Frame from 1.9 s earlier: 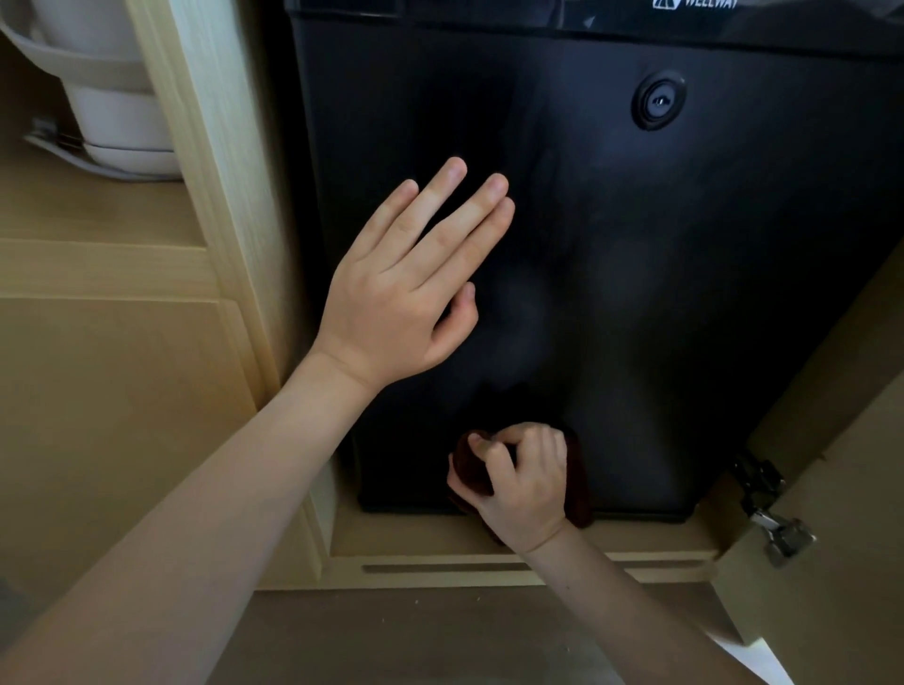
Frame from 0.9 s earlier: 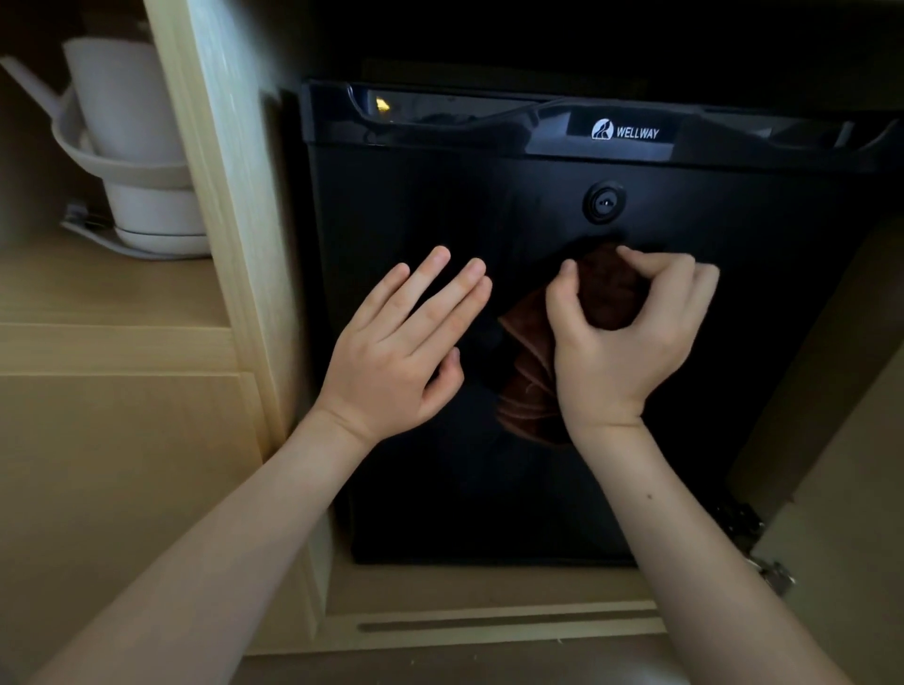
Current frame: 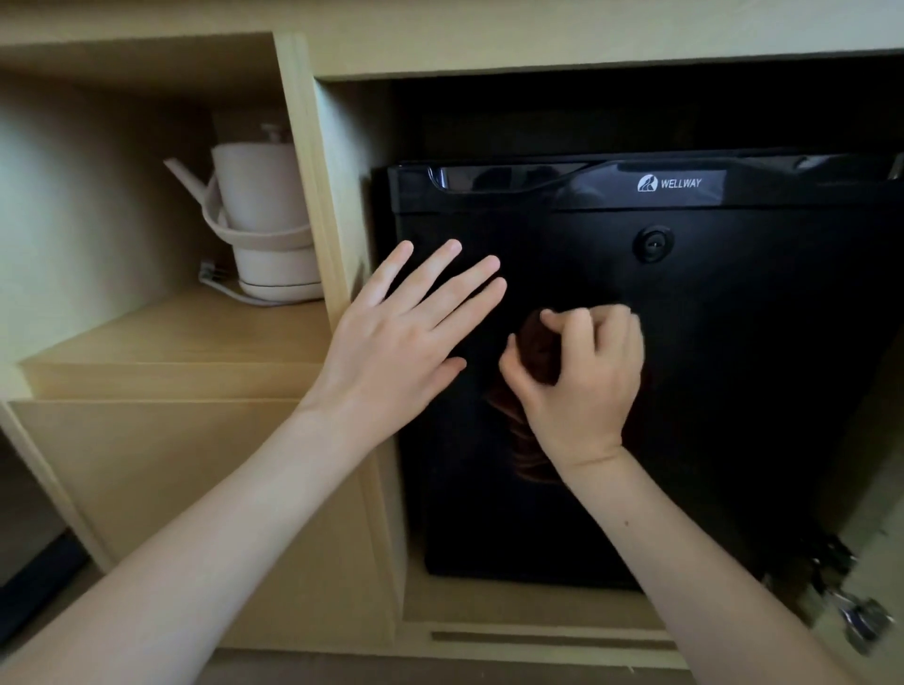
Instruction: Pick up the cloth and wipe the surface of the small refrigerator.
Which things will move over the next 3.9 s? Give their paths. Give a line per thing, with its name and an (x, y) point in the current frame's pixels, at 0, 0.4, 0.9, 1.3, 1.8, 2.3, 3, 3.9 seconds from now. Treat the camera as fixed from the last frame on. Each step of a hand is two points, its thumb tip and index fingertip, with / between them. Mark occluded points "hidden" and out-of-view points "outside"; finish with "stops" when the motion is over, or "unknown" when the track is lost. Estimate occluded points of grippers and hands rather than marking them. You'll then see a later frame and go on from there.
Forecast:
dark brown cloth: (544, 395) (537, 440) (537, 474) (538, 360) (507, 432) (467, 484) (464, 515) (457, 480)
left hand: (454, 348)/(493, 268) (456, 351)/(487, 272) (453, 346)/(484, 274) (368, 296)/(329, 212) (368, 300)/(324, 211) (369, 310)/(330, 219) (371, 367)/(338, 297) (366, 367)/(340, 298)
right hand: (519, 328)/(556, 323) (512, 372)/(539, 364) (478, 429)/(499, 414) (530, 282)/(572, 278) (478, 357)/(507, 350) (415, 430)/(433, 417) (422, 458)/(439, 443) (425, 422)/(447, 412)

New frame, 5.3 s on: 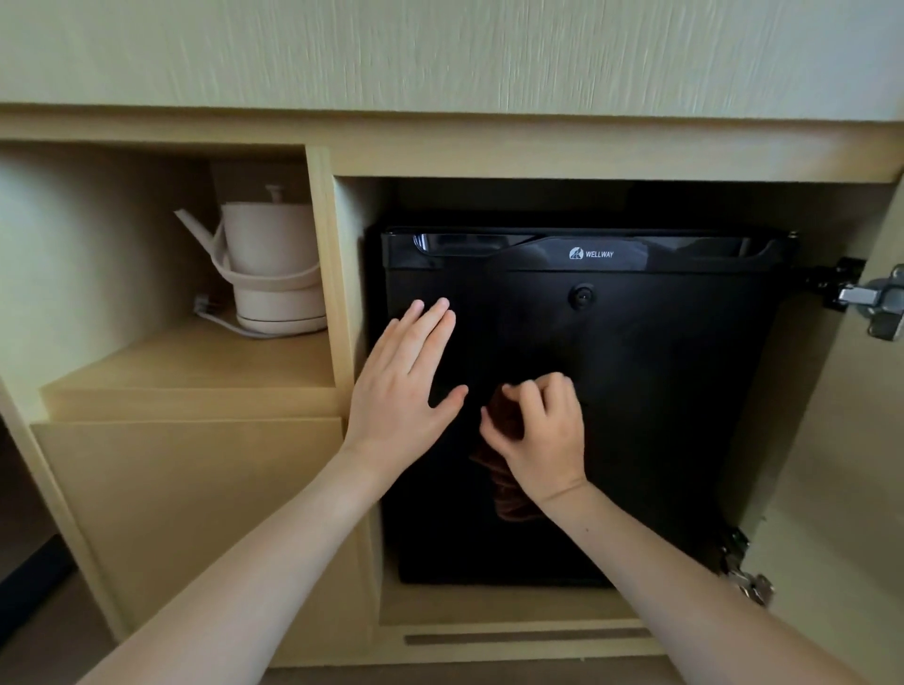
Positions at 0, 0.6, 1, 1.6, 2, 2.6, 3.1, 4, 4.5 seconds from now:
dark brown cloth: (508, 452) (532, 454) (631, 420) (520, 490) (468, 545) (619, 566) (510, 568) (570, 562) (557, 596)
left hand: (456, 379)/(441, 307) (453, 379)/(440, 310) (452, 378)/(441, 310) (449, 445)/(435, 386) (446, 467)/(430, 412) (443, 467)/(424, 414) (446, 468)/(430, 416) (447, 471)/(431, 416) (453, 482)/(443, 438)
right hand: (490, 400)/(516, 391) (510, 398)/(533, 392) (627, 362)/(653, 358) (505, 441)/(533, 435) (450, 504)/(476, 500) (638, 519)/(654, 527) (555, 532)/(566, 542) (610, 518)/(620, 530) (554, 551)/(577, 550)

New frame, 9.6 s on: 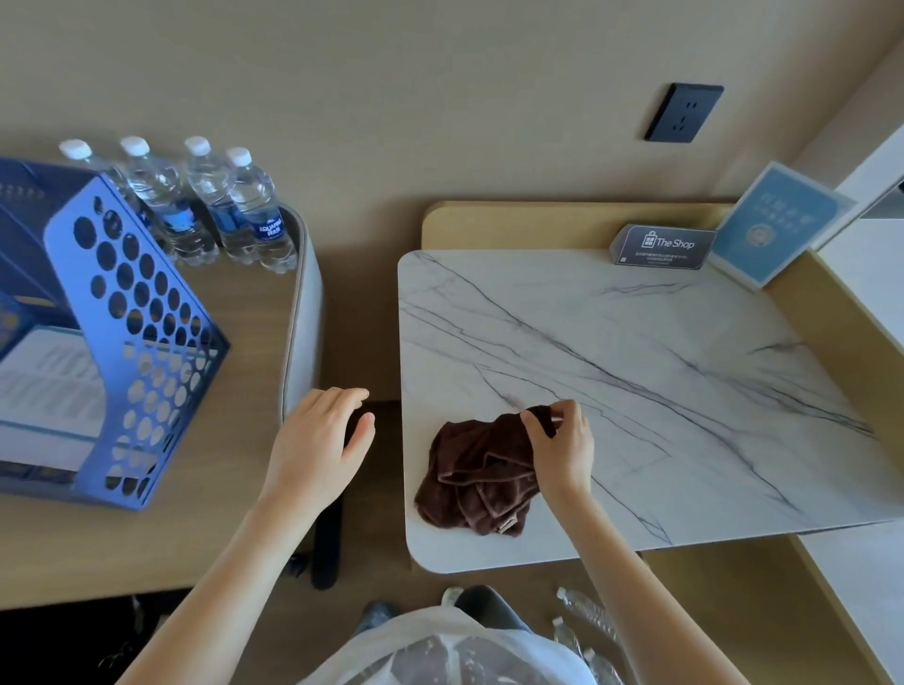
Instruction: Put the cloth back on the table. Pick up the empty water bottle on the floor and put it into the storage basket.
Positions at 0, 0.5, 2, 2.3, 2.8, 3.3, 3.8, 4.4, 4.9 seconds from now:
dark brown cloth: (483, 473) (484, 463) (453, 289) stops
left hand: (369, 415)/(363, 402) (387, 415)/(383, 396) (392, 338)/(385, 330) (408, 386)/(402, 354) (452, 490)/(437, 451) (450, 609)/(439, 548) outside outside outside
right hand: (525, 411)/(543, 415) (454, 483)/(462, 441) (445, 320)/(446, 304) (457, 384)/(461, 359) (492, 476)/(492, 452) (510, 597)/(512, 547) outside outside outside

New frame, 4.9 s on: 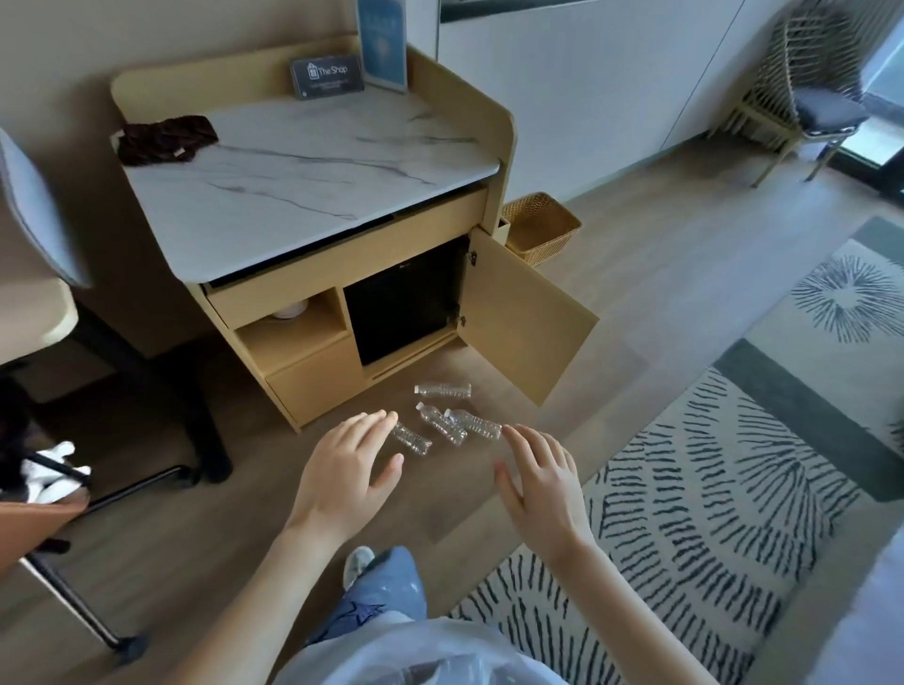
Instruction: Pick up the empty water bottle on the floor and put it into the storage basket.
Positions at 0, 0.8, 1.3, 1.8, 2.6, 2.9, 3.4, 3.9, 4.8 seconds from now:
empty clear plastic bottle: (441, 422) (441, 422) (441, 422) (441, 422) (441, 422) (441, 422) (442, 424) (440, 419) (435, 161)
empty clear plastic bottle: (476, 424) (476, 424) (476, 424) (476, 424) (476, 424) (476, 424) (471, 422) (469, 415) (501, 156)
left hand: (397, 454)/(391, 423) (442, 329)/(426, 319) (451, 340)/(425, 339) (451, 370)/(434, 365) (434, 429)/(426, 420) (447, 419)/(431, 415) (451, 422)/(440, 431) (450, 422)/(445, 430) (466, 187)/(439, 171)
right hand: (503, 468)/(506, 432) (526, 304)/(523, 297) (512, 294)/(502, 281) (496, 329)/(490, 326) (466, 413)/(466, 406) (469, 429)/(468, 413) (472, 430)/(476, 418) (472, 428)/(478, 416) (491, 187)/(499, 170)

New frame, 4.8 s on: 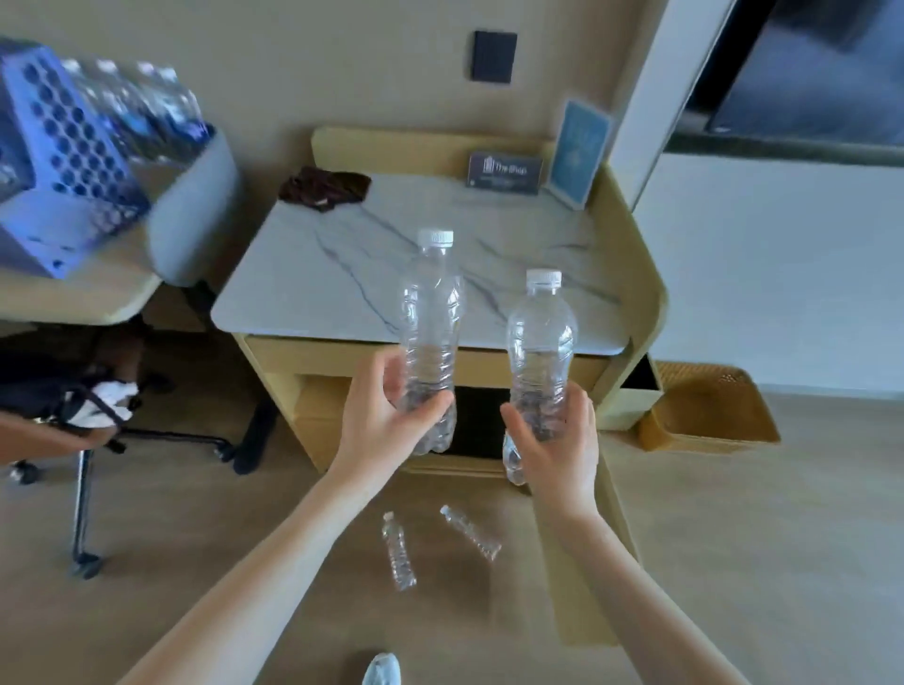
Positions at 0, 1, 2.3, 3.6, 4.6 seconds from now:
empty clear plastic bottle: (431, 342) outside outside outside (889, 251)
empty clear plastic bottle: (537, 377) outside outside outside (864, 289)
left hand: (451, 397)/(419, 360) (772, 534)/(768, 420) outside outside (843, 305)/(808, 297)
right hand: (504, 409)/(541, 387) (872, 627)/outside outside outside (862, 302)/(859, 298)

